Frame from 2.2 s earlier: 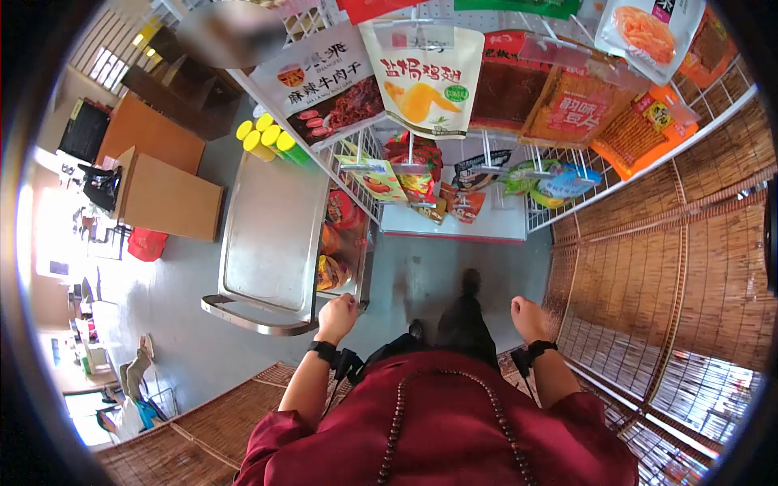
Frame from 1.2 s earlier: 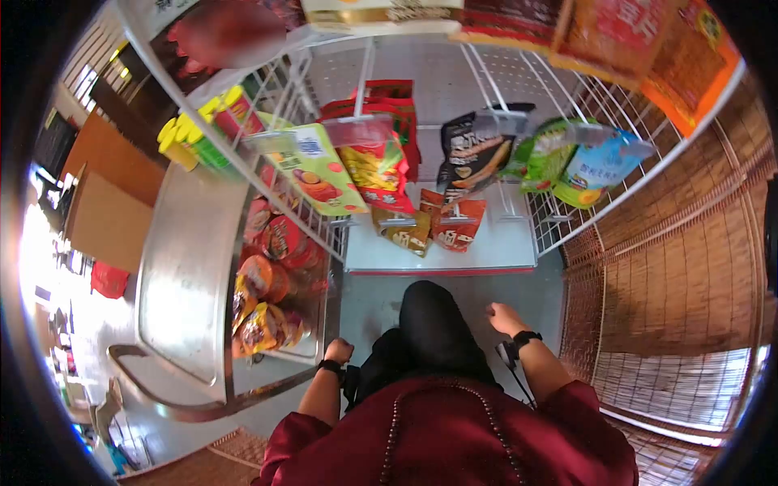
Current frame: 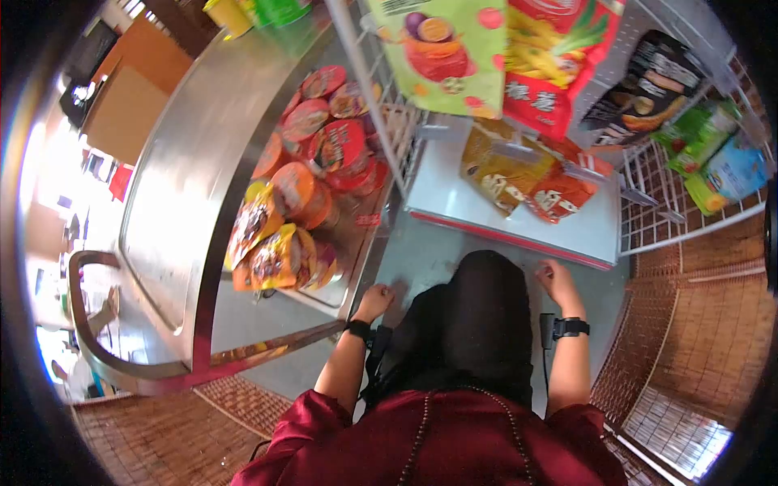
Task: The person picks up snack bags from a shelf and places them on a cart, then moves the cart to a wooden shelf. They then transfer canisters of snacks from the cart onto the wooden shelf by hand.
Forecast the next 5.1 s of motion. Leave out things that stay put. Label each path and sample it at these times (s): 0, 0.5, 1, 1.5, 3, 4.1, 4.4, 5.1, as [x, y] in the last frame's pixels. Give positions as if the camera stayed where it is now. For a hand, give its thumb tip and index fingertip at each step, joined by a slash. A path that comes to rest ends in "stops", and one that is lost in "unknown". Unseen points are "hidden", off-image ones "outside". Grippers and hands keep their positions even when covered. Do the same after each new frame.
orange sunflower seed bag: [250, 222] [250, 222] [251, 225] [250, 217] [574, 236] [538, 329] [597, 320] [594, 257]
orange sunflower seed bag: [275, 260] [275, 260] [275, 260] [275, 260] [311, 259] [547, 157] [556, 185] [532, 193]
left hand: [392, 293]/[390, 294] [376, 245]/[376, 246] [288, 220]/[261, 206] [291, 204]/[281, 188] [302, 266]/[283, 259] [496, 299]/[473, 222] [522, 299]/[512, 235] [526, 239]/[524, 230]
right hand: [536, 275]/[541, 263] [562, 272]/[565, 256] [569, 263]/[572, 249] [543, 233]/[544, 219] [523, 262]/[511, 231] [519, 237]/[528, 187] [566, 242]/[573, 205] [565, 256]/[565, 233]

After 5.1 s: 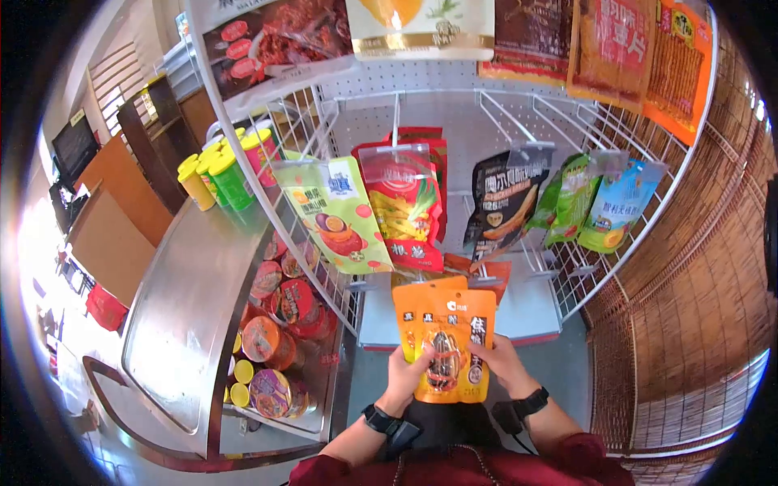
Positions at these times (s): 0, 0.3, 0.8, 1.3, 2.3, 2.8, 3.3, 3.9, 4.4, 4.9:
orange sunflower seed bag: [452, 347] [476, 344] [531, 301] [529, 302] [524, 289] [514, 281] stops
orange sunflower seed bag: [417, 318] [418, 342] [405, 350] [407, 346] [410, 340] [454, 331] [489, 326] [529, 294] [525, 295] [514, 283]
left hand: [430, 348]/[430, 342] [405, 348]/[417, 351] [379, 356]/[392, 356] [383, 351]/[395, 353] [387, 346]/[399, 346] [435, 339]/[444, 339] [449, 357]/[454, 349] [424, 363]/[430, 359] [423, 363]/[428, 358] [415, 363]/[420, 359]
right hand: [468, 349]/[468, 333] [497, 341]/[486, 332] [544, 304]/[540, 301] [542, 303]/[540, 299] [536, 291]/[533, 287] [466, 347]/[462, 328] [506, 334]/[502, 324] [544, 299]/[541, 294] [540, 298]/[537, 293] [509, 369]/[511, 369]

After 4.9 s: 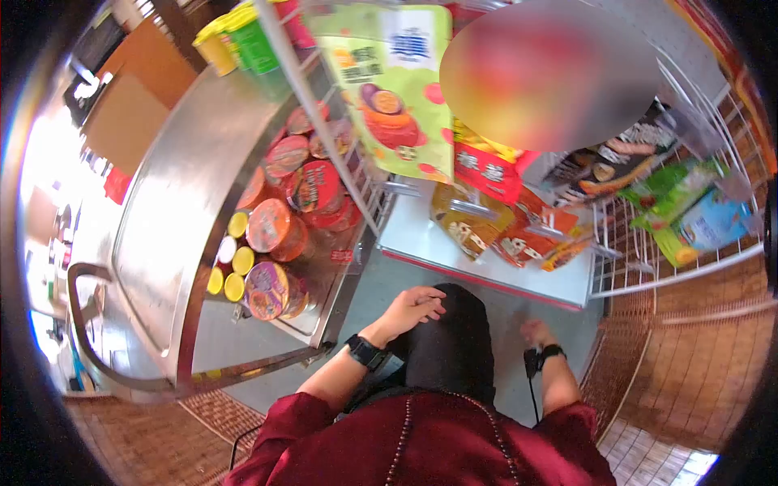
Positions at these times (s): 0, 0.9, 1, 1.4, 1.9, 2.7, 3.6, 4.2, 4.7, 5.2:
stainless steel cart: [188, 200] [188, 200] [188, 200] [188, 200] [183, 164] [185, 146] [187, 159] [179, 45] [185, 27] outside
left hand: [438, 301]/[444, 297] [426, 348]/[424, 345] [419, 355]/[418, 352] unknown
right hand: [522, 325]/[523, 325] [547, 353]/[549, 347] [554, 362]/[556, 359] [574, 390]/[573, 384] [265, 456]/[284, 435] [112, 358]/[130, 357] [87, 310]/[82, 347] outside outside outside

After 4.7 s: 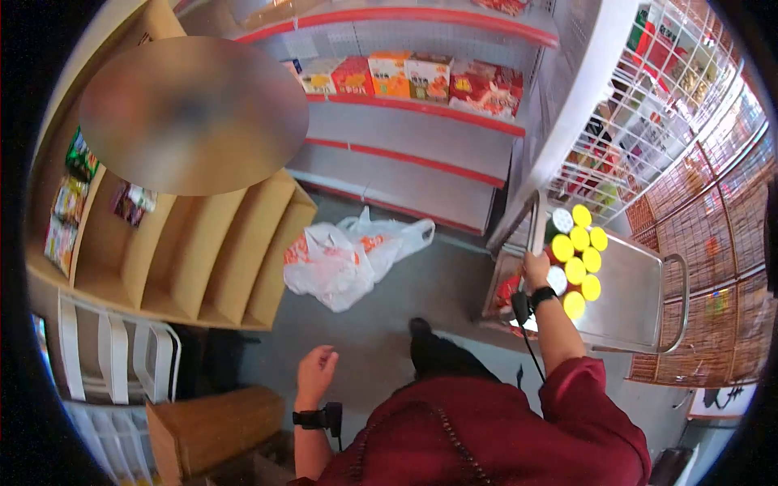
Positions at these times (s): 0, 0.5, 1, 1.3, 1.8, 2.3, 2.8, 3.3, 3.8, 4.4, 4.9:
stainless steel cart: [614, 289] [600, 276] [543, 249] [560, 265] [543, 274] [522, 264] [459, 250] [421, 238] [418, 237] [454, 249] [454, 249]
yellow chip canister: [588, 288] [588, 288] [588, 288] [588, 288] [588, 288] [588, 288] [588, 288] [588, 288] [588, 288] [451, 267] [400, 160]
left hand: [332, 354]/[327, 349] [297, 227]/[298, 224] [248, 227]/[250, 226] [249, 236]/[253, 232] [266, 259]/[270, 254] [252, 264]/[255, 258] [226, 257]/[229, 253] [221, 263]/[224, 260] [230, 257]/[234, 255] [275, 212]/[280, 211] [233, 196]/[232, 180]
right hand: [526, 250]/[526, 254] [511, 255]/[516, 256] [445, 221]/[456, 225] [454, 225]/[464, 231] [414, 223]/[429, 226] [379, 214]/[394, 215] [325, 207]/[340, 206] [297, 198]/[315, 194] [301, 198]/[315, 181] [367, 248]/[377, 222] [271, 163]/[276, 125]

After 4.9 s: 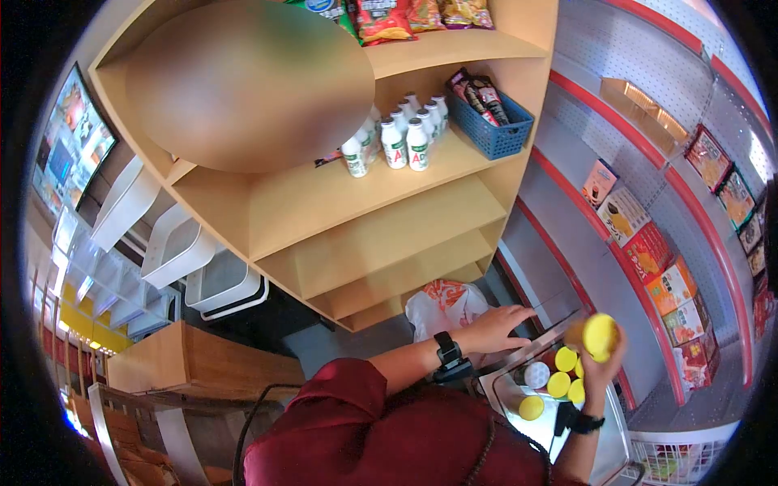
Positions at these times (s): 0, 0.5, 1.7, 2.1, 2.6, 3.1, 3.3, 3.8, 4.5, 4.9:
yellow chip canister: [597, 337] [315, 202] [245, 215] [207, 215] [187, 214] [188, 221] [190, 225] [199, 230] [202, 233] [205, 234]
yellow chip canister: [526, 406] [526, 406] [560, 377] [314, 210] [263, 216] [265, 214] [266, 216] [260, 214] [269, 212] [262, 217]
left hand: [525, 341]/[531, 315] [355, 220]/[335, 206] [247, 221]/[248, 214] [249, 234]/[232, 218] [240, 216]/[241, 207] [241, 218]/[246, 200] [240, 216]/[244, 199] [238, 218]/[241, 208] [250, 232]/[245, 206] [247, 237]/[242, 208]
right hand: [580, 348]/[613, 326] [534, 336]/[558, 322] [549, 370]/[581, 367] [320, 220]/[330, 187] [261, 221]/[253, 199] [266, 225]/[264, 193] [269, 226]/[262, 191] [258, 224]/[260, 191] [270, 221]/[267, 187] [264, 226]/[261, 193]

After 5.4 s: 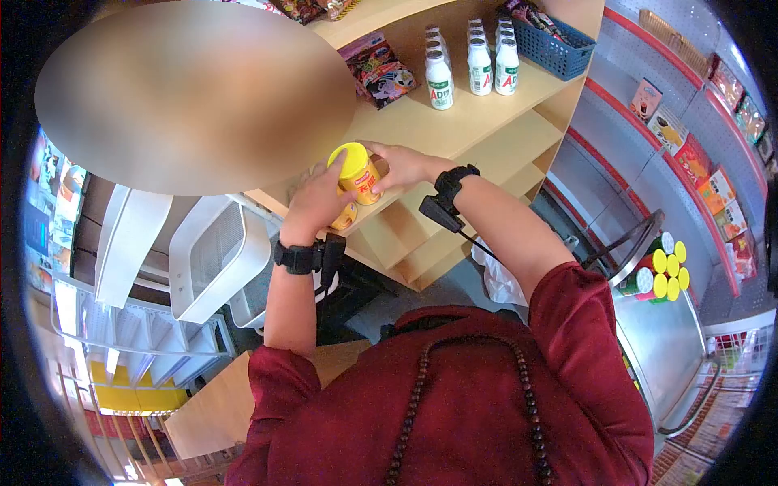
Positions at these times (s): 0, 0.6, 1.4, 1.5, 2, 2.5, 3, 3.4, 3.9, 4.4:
yellow chip canister: [342, 213] [342, 206] [541, 140] [542, 133] [535, 132] [543, 126] [541, 128] [546, 126] [550, 132] [550, 132]
yellow chip canister: [356, 173] [359, 172] [563, 143] [562, 135] [555, 123] [557, 118] [560, 119] [558, 116] [561, 124] [561, 124]
left hand: [348, 188]/[339, 151] [337, 205]/[331, 167] [538, 155]/[541, 131] [541, 146]/[542, 124] [542, 146]/[530, 134] [548, 140]/[538, 127] [529, 105]/[541, 117] [532, 108]/[544, 120] [524, 137]/[523, 141] [615, 255]/[622, 248]
right hand: [374, 193]/[355, 144] [365, 202]/[368, 163] [553, 159]/[560, 148] [553, 150]/[560, 140] [550, 137]/[562, 128] [554, 136]/[563, 129] [558, 132]/[565, 129] [557, 131]/[562, 129] [558, 192]/[557, 193] [618, 314]/[623, 316]

